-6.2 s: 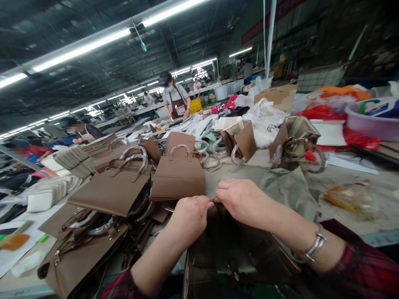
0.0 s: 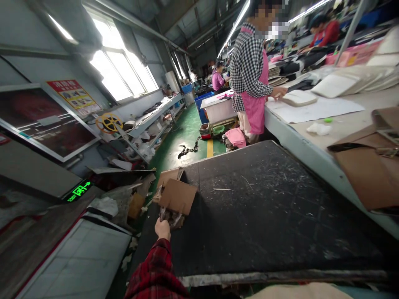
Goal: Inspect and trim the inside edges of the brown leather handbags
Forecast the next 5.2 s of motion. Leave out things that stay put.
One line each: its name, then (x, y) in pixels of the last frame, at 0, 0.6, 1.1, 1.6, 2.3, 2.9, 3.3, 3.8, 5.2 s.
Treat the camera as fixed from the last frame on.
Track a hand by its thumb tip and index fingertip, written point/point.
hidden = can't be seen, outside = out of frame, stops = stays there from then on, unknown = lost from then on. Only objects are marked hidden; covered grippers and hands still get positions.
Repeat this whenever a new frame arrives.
brown leather handbag: (176, 200) outside hidden hidden hidden hidden hidden hidden hidden
left hand: (167, 216)/(164, 217) (333, 189)/(340, 161) unknown

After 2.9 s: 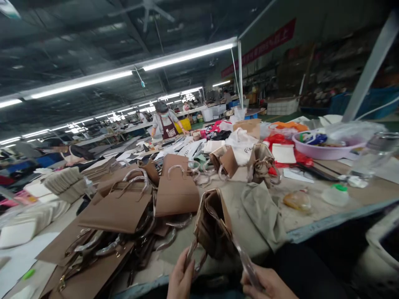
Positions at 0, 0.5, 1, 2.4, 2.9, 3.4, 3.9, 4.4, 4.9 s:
brown leather handbag: (214, 226) (214, 231) (214, 239) stops
left hand: (193, 257)/(192, 246) (199, 237)/(192, 224) (196, 238)/(196, 225) (196, 238)/(198, 229) (197, 237)/(199, 231) (199, 237)/(200, 226) (200, 236)/(205, 230) (200, 237)/(204, 235) (202, 236)/(199, 226)
right hand: (244, 286)/(248, 292) (246, 293)/(244, 294) (211, 225)/(206, 221) (210, 228)/(206, 226) (211, 227)/(211, 228) (211, 227)/(209, 230) (214, 228)/(211, 231) (210, 229)/(213, 232) (207, 223)/(211, 225)

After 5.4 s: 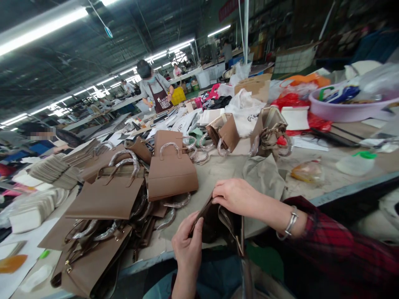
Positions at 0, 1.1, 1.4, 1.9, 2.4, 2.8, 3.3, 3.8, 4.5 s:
brown leather handbag: (222, 224) (223, 225) (224, 223) (228, 222) (232, 219) stops
left hand: (201, 222)/(201, 214) (205, 222)/(205, 215) (202, 219)/(203, 215) (211, 202)/(212, 207) (210, 203)/(210, 213) (208, 201)/(207, 210) (211, 203)/(209, 214) (211, 203)/(214, 202) (219, 191)/(216, 199)
right hand: (215, 199)/(216, 201) (217, 193)/(215, 190) (218, 194)/(218, 192) (221, 194)/(221, 192) (227, 188)/(228, 189) (228, 192)/(227, 195) (226, 187)/(225, 186) (225, 186)/(225, 187) (231, 186)/(226, 184)

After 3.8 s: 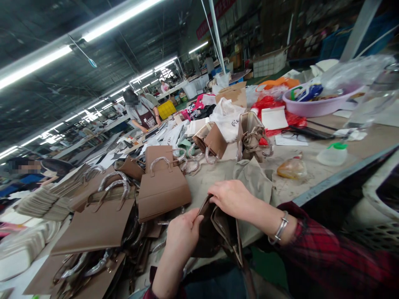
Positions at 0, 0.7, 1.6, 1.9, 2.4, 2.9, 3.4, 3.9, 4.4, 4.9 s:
brown leather handbag: (219, 231) (221, 231) (219, 229) (220, 230) (220, 230) (202, 245) (206, 246) (205, 247) (207, 241) (206, 239)
left hand: (199, 217)/(203, 215) (206, 203)/(205, 211) (206, 197)/(208, 202) (212, 195)/(210, 202) (189, 205)/(187, 217) (175, 235)/(173, 220) (197, 228)/(201, 222) (200, 225)/(199, 229) (192, 212)/(190, 218) (191, 207)/(192, 213)
right hand: (211, 197)/(212, 197) (216, 196)/(212, 195) (224, 199)/(217, 181) (233, 263)/(232, 215) (252, 214)/(239, 191) (218, 206)/(205, 204) (218, 207)/(203, 210) (210, 221)/(212, 221) (208, 211)/(201, 199) (208, 209)/(204, 208)

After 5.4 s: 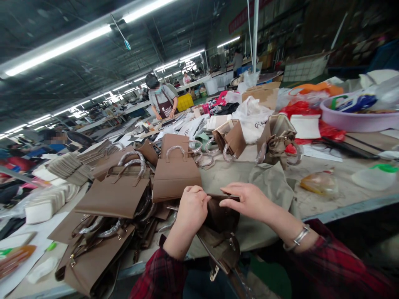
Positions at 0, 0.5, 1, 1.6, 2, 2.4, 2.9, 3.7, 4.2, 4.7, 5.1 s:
brown leather handbag: (219, 231) (219, 230) (218, 231) (219, 232) (219, 235) (220, 234) (226, 236) (227, 237) (222, 238) (228, 238) (230, 238)
left hand: (208, 197)/(207, 202) (209, 196)/(209, 200) (205, 196)/(205, 200) (207, 195)/(207, 201) (206, 193)/(205, 200) (207, 199)/(205, 199) (215, 202)/(218, 201) (214, 193)/(213, 199) (201, 208)/(205, 211) (209, 203)/(212, 195) (212, 199)/(212, 201)
right hand: (221, 203)/(219, 192) (218, 198)/(219, 201) (218, 195)/(224, 199) (222, 195)/(229, 201) (221, 197)/(229, 202) (215, 192)/(220, 195) (230, 199)/(237, 204) (220, 202)/(229, 203) (227, 203)/(233, 206) (220, 199)/(226, 202) (221, 198)/(228, 202)

